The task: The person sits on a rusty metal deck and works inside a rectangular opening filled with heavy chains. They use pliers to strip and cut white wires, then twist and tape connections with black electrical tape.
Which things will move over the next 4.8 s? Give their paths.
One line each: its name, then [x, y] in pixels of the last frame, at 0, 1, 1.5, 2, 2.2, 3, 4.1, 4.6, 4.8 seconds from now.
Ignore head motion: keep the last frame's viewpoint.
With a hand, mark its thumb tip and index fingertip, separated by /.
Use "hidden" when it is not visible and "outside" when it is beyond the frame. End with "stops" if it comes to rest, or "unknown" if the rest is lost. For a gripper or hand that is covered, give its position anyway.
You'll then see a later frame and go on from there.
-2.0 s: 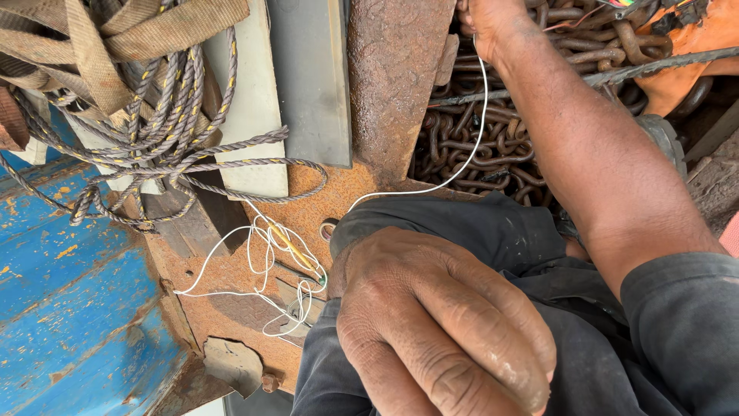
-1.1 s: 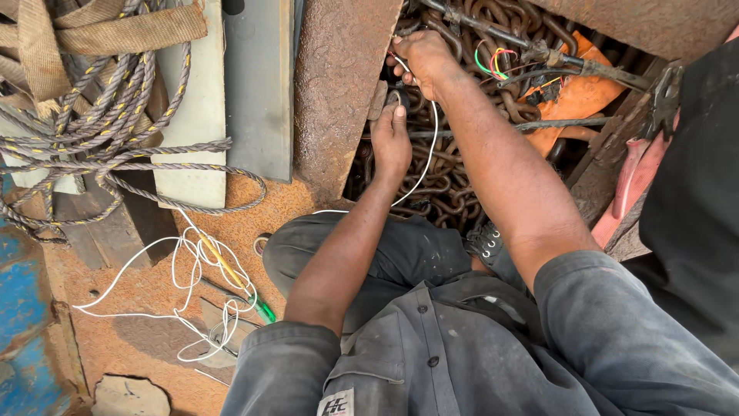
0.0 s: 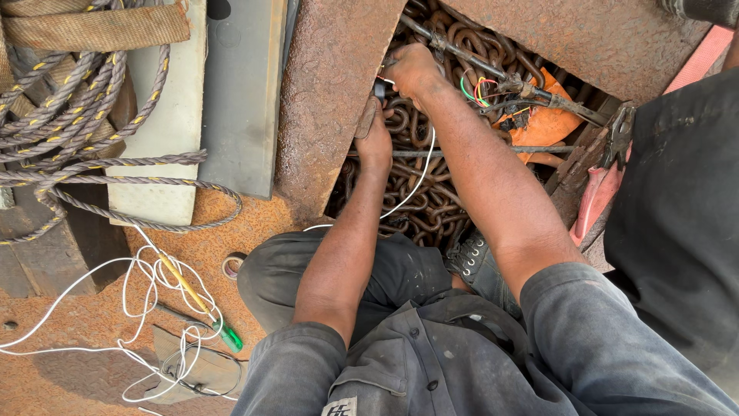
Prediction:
white wire: [425, 171] [419, 181] [413, 179] [404, 199] [404, 198] [416, 168] [408, 187] [402, 194] [402, 195]
left hand: [376, 93]/[378, 87] [378, 95]/[369, 75] [366, 90]/[363, 74] [374, 89]/[373, 81] [377, 78]/[382, 71] [380, 71]/[380, 59] [373, 85]/[378, 80] [368, 86]/[374, 90] [367, 87]/[373, 90]
right hand: [376, 70]/[383, 64] [388, 59]/[386, 59] [386, 67]/[385, 61] [381, 88]/[378, 86] [382, 83]/[382, 85] [386, 83]/[387, 54] [380, 76]/[376, 72] [373, 84]/[376, 76] [372, 79]/[370, 70]

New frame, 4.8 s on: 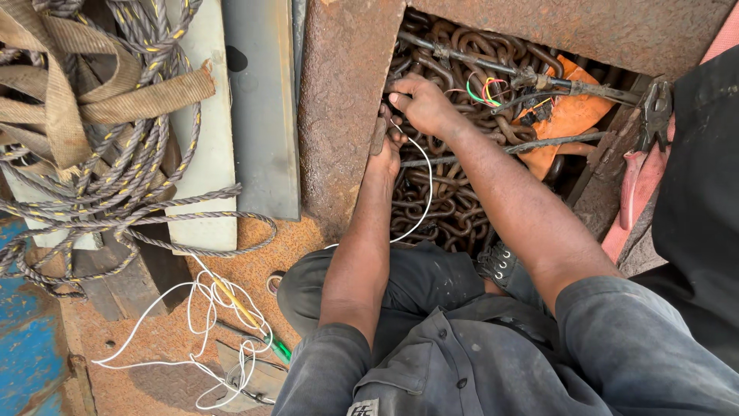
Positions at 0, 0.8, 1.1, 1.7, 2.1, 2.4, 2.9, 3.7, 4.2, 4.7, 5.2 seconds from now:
white wire: [428, 202] [426, 213] [428, 208] [436, 204] [445, 204] [443, 199] [438, 208] [440, 224] [436, 218] [430, 223] [455, 178]
black electrical tape roll: [389, 102] [384, 112] [385, 114] [388, 106] [390, 100] [392, 96] [390, 97] [402, 92] [405, 87] [401, 96] [400, 88]
left hand: [383, 104]/[389, 105] [372, 102]/[377, 100] [372, 105]/[382, 102] [382, 99]/[388, 96] [384, 96]/[388, 91] [383, 97]/[380, 90] [376, 99]/[378, 92] [386, 90]/[383, 78] [388, 89]/[397, 81] [382, 82]/[395, 82] [394, 73]/[404, 70]
right hand: [385, 96]/[382, 87] [378, 94]/[387, 82] [378, 90]/[376, 84] [386, 87]/[390, 97] [388, 92]/[390, 97] [398, 93]/[401, 92] [397, 90]/[400, 89] [393, 110]/[393, 108] [394, 111]/[396, 106] [387, 102]/[391, 103] [387, 76]/[388, 80]

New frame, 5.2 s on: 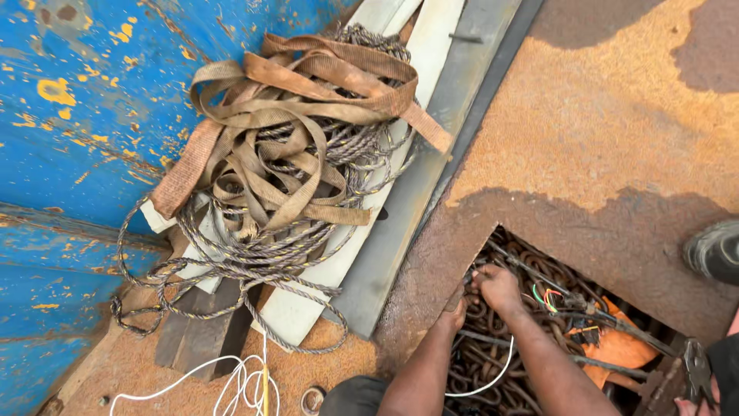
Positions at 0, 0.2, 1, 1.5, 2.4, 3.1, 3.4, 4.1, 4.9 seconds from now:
white wire: [503, 371] [506, 367] [497, 370] [494, 374] [497, 381] [512, 383] [514, 384] [510, 378] [504, 390]
black electrical tape roll: [472, 277] [474, 277] [469, 286] [469, 286] [472, 291] [485, 272] [475, 279] [472, 299] [473, 285]
left hand: [470, 266]/[477, 267] [472, 266]/[477, 261] [464, 270]/[464, 263] [465, 266]/[472, 264] [467, 264]/[466, 260] [473, 259]/[477, 257] [476, 261]/[476, 256] [470, 264]/[457, 255] [474, 262]/[478, 258]
right hand: [466, 265]/[465, 268] [472, 268]/[475, 266] [469, 283]/[468, 270] [467, 280]/[472, 269] [476, 288]/[475, 270] [482, 270]/[481, 271] [473, 280]/[485, 253] [476, 291]/[476, 275] [478, 292]/[484, 265]

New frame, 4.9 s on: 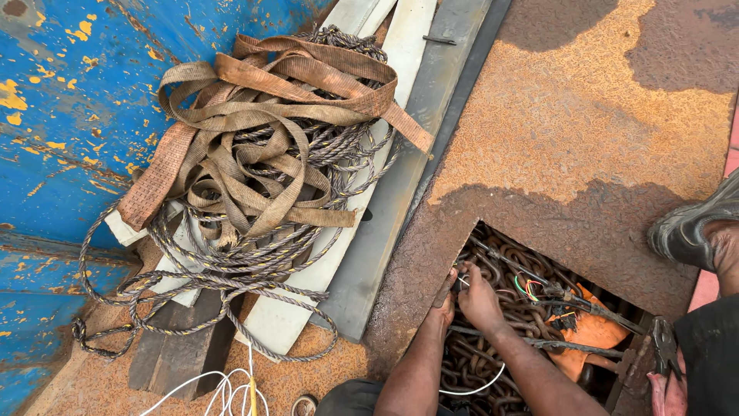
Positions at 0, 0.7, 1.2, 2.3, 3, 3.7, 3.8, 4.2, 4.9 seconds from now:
white wire: [492, 380] [496, 374] [499, 360] [497, 357] [488, 370] [481, 380] [479, 380] [472, 377] [471, 374]
black electrical tape roll: [457, 281] [467, 272] [461, 292] [462, 280] [474, 274] [457, 276] [453, 277] [451, 278] [449, 285]
left hand: [458, 258]/[461, 254] [457, 254]/[462, 254] [459, 256]/[458, 256] [456, 260]/[449, 258] [460, 255]/[466, 256] [444, 275]/[443, 268] [446, 276]/[445, 269] [458, 280]/[457, 270] [464, 282]/[460, 276]
right hand: [462, 287]/[466, 261] [463, 274]/[457, 276] [466, 285]/[464, 266] [466, 282]/[469, 267] [470, 273]/[465, 273] [448, 278]/[463, 264] [447, 279]/[456, 271] [445, 272]/[454, 273] [446, 268]/[451, 265]

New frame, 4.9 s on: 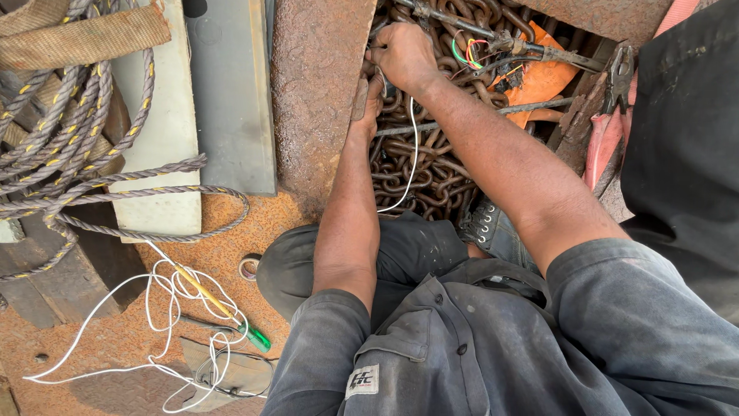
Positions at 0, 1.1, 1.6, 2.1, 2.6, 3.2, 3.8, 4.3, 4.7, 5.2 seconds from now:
white wire: [413, 168] [428, 157] [433, 171] [449, 141] [423, 132] [430, 169] [418, 158] [396, 133] [425, 136] [441, 151]
black electrical tape roll: [372, 72] [420, 99] [235, 225] [248, 235] stops
pink-handled pliers: [612, 111] [612, 111] [612, 111] [612, 111] [596, 108] [591, 98] [599, 101] [474, 195] [432, 196] [438, 186]
left hand: [390, 62]/[384, 53] [412, 89]/[414, 70] [229, 215]/[224, 204] [417, 158]/[396, 128] [408, 158]/[402, 143] [372, 176]/[375, 156] [356, 158]/[354, 152] [354, 155]/[346, 150] [381, 158]/[378, 149] [399, 163]/[394, 150]
right hand: [361, 50]/[368, 43] [367, 47]/[372, 51] [436, 111]/[429, 115] [473, 106]/[468, 79] [543, 153]/[596, 118] [548, 142]/[614, 109] [563, 138]/[574, 106] [493, 250]/[465, 225] [463, 245]/[442, 218] [462, 238]/[444, 208]

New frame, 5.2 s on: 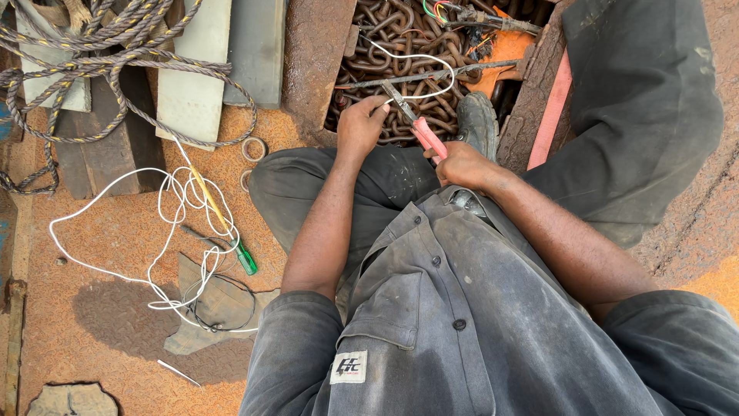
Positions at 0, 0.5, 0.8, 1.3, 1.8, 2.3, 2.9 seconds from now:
white wire: [421, 96] [420, 86] [423, 79] [413, 87] [417, 91] [428, 92] [430, 80]
left hand: [385, 103]/[382, 96] [382, 102]/[389, 101] [385, 104]/[391, 108] [375, 106]/[374, 118] [376, 105]/[381, 117] [392, 116]/[388, 115] [393, 102]/[394, 110]
right hand: [440, 176]/[427, 157] [422, 156]/[433, 147] [426, 155]/[439, 144] [422, 156]/[426, 147] [426, 170]/[431, 158] [447, 182]/[422, 158] [433, 154]/[440, 147]

